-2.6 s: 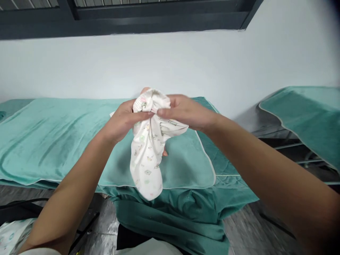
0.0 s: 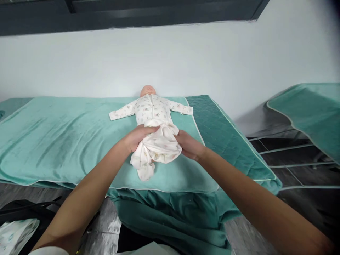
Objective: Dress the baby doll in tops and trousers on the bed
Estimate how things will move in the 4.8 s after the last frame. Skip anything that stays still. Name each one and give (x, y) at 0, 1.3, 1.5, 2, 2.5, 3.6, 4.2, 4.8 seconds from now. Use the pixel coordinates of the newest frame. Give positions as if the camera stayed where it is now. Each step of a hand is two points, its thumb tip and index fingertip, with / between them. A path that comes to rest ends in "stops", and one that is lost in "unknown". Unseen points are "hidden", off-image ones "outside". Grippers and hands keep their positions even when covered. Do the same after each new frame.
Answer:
white printed baby trousers: (156, 149) (159, 147) (159, 143) (159, 136) (154, 137) (155, 134) (155, 133) (156, 131)
left hand: (163, 128)/(164, 130) (164, 139)/(164, 133) (161, 130)/(160, 125) (155, 121)/(158, 117) (150, 124)/(149, 123) (150, 120)/(148, 121) (148, 122)/(144, 123) (149, 121)/(151, 121)
right hand: (164, 138)/(159, 135) (170, 139)/(170, 132) (171, 133)/(171, 127) (170, 122)/(171, 123) (155, 128)/(157, 125) (152, 123)/(149, 122) (155, 127)/(149, 123) (155, 123)/(151, 122)

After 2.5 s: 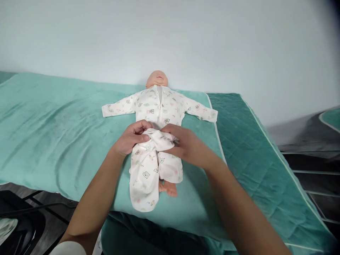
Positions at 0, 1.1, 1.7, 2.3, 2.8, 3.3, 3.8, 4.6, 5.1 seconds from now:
white printed baby trousers: (155, 161) (157, 155) (158, 153) (159, 151) (160, 161) (168, 184) (164, 188) (165, 185) (153, 170)
left hand: (151, 140)/(149, 135) (152, 133)/(150, 130) (148, 133)/(143, 133) (149, 139)/(154, 132) (155, 151)/(154, 143) (167, 200)/(161, 190) (149, 202)/(147, 196) (143, 187)/(142, 184) (129, 158)/(131, 155)
right hand: (158, 147)/(161, 140) (154, 136)/(150, 131) (158, 145)/(150, 134) (158, 138)/(153, 131) (154, 146)/(150, 140) (161, 154)/(153, 155) (159, 163)/(156, 163) (160, 166)/(159, 165) unknown

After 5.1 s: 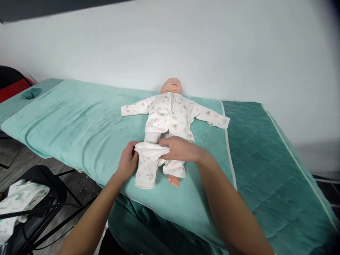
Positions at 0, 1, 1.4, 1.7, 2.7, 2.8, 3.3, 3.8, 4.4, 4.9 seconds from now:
white printed baby trousers: (157, 158) (163, 153) stops
white printed long-sleeved baby top: (171, 114) (171, 114) (171, 111) (170, 108) (170, 110) (170, 109) (186, 112) (191, 117) (191, 117) (193, 111)
left hand: (139, 148)/(141, 146) (142, 138)/(145, 139) (161, 132)/(161, 122) (160, 128)/(163, 121) (120, 116)/(128, 119) (118, 117)/(128, 124) (120, 117)/(122, 120) (120, 120)/(118, 120) (138, 124)/(137, 121) (151, 136)/(151, 134)

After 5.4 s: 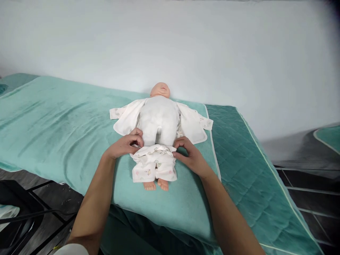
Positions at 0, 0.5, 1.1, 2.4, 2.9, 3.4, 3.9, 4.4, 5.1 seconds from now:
white printed baby trousers: (155, 162) (154, 152) (155, 148) (157, 147) (156, 147) (156, 148) (156, 148) (155, 146) (157, 141)
right hand: (172, 152)/(174, 150) (176, 139)/(179, 141) (174, 126)/(176, 128) (169, 128)/(174, 131) (167, 129)/(170, 129) (171, 126)/(174, 127) (171, 129)/(174, 123) (168, 122)/(173, 125) unknown

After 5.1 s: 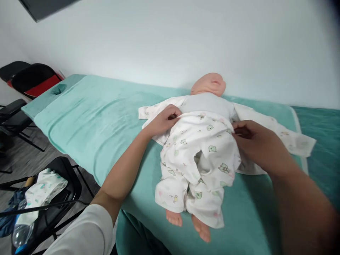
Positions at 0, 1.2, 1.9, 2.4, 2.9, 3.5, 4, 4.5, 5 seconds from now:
left hand: (184, 118)/(179, 121) (180, 121)/(179, 118) (184, 120)/(187, 115) (188, 130)/(191, 122) (190, 115)/(190, 116) (180, 113)/(181, 110) (198, 102)/(194, 104) (205, 94)/(193, 98) (199, 94)/(189, 98)

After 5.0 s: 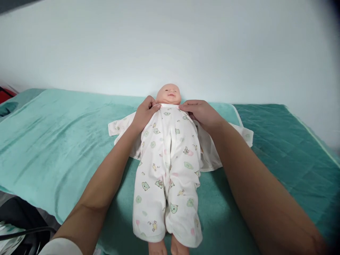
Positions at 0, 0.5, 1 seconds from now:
white printed baby trousers: (168, 170) (169, 166) (169, 161)
left hand: (161, 105)/(153, 109) (158, 107)/(156, 108) (146, 120)/(152, 115)
right hand: (177, 107)/(185, 114) (178, 106)/(179, 109) (186, 128)/(184, 114)

